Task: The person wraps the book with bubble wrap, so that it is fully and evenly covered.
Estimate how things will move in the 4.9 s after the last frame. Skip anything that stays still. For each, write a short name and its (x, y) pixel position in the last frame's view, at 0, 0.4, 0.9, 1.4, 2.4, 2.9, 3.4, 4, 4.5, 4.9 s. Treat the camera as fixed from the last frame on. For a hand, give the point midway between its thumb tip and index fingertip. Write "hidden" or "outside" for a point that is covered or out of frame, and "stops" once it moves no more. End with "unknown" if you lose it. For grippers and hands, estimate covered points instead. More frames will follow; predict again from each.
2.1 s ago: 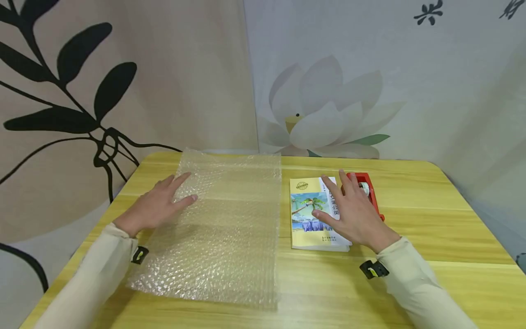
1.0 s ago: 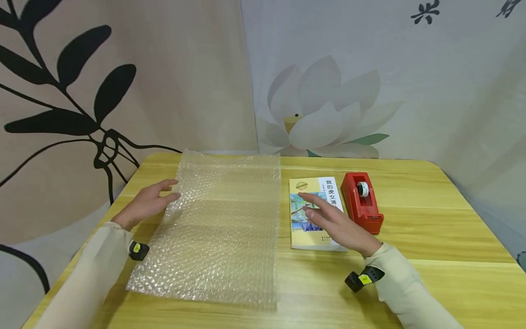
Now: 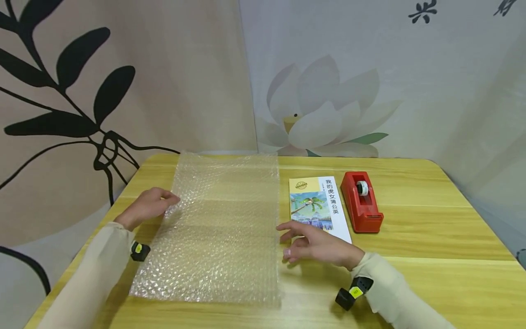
left hand: (174, 199) (174, 200) (173, 201) (167, 203) (156, 225) (155, 229) (155, 228) (156, 220) (165, 198) (194, 193)
right hand: (275, 240) (268, 249) (265, 251) (267, 247) (274, 236) (274, 232) (276, 229) (283, 225) (299, 219) (310, 208)

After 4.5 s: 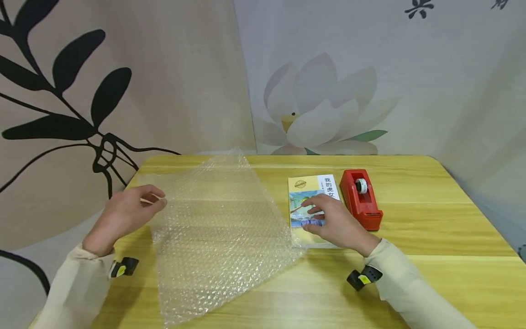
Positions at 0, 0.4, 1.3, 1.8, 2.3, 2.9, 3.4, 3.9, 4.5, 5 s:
left hand: (164, 199) (192, 193) (240, 193) (254, 189) (271, 185) (289, 191) (299, 199) (293, 188) (300, 182) (298, 186)
right hand: (298, 218) (309, 207) (317, 204) (319, 206) (321, 207) (319, 208) (321, 212) (321, 215) (322, 213) (321, 210)

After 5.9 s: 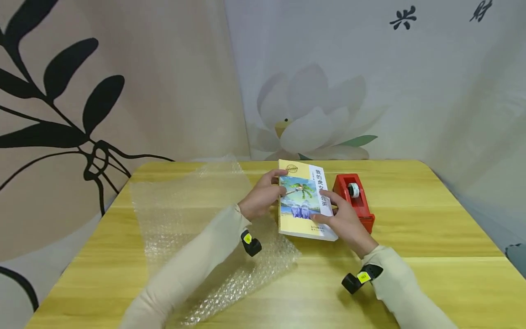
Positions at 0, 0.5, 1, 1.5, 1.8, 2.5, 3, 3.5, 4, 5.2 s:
yellow illustrated paperback book: (305, 200) (295, 201) (280, 205) (261, 209) (250, 209) (234, 211) (224, 212) (214, 212) (212, 210) (209, 210)
left hand: (282, 182) (270, 187) (254, 193) (235, 198) (225, 199) (209, 203) (200, 204) (193, 203) stops
right hand: (311, 202) (302, 202) (292, 203) (274, 207) (264, 209) (250, 213) (238, 214) (229, 215) (227, 214) (225, 214)

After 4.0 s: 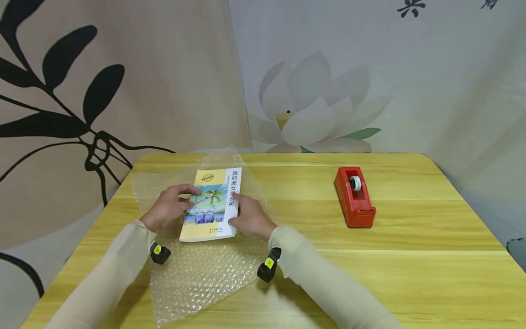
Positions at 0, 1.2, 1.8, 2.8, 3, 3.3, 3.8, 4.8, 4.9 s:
right hand: (228, 206) (226, 207) (222, 218) (214, 219) (207, 232) (196, 264) (193, 298) (199, 279) (199, 278)

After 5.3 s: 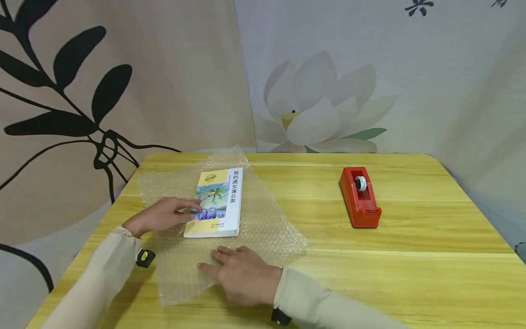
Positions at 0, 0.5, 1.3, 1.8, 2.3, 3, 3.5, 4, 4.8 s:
clear bubble wrap sheet: (213, 223) (213, 212) (211, 203) stops
right hand: (206, 274) (200, 254) (214, 219) (220, 205) (220, 200) (212, 224) stops

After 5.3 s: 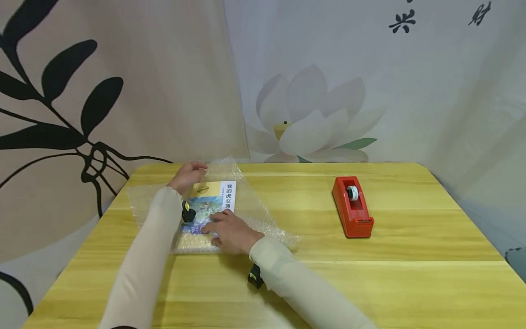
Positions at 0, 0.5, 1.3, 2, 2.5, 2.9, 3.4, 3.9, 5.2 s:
left hand: (202, 169) (204, 165) (205, 167) (206, 184) (206, 194) (204, 201) (203, 202) (202, 202) (152, 186)
right hand: (203, 238) (202, 237) (202, 237) (202, 238) (202, 237) (203, 237) (205, 227) unknown

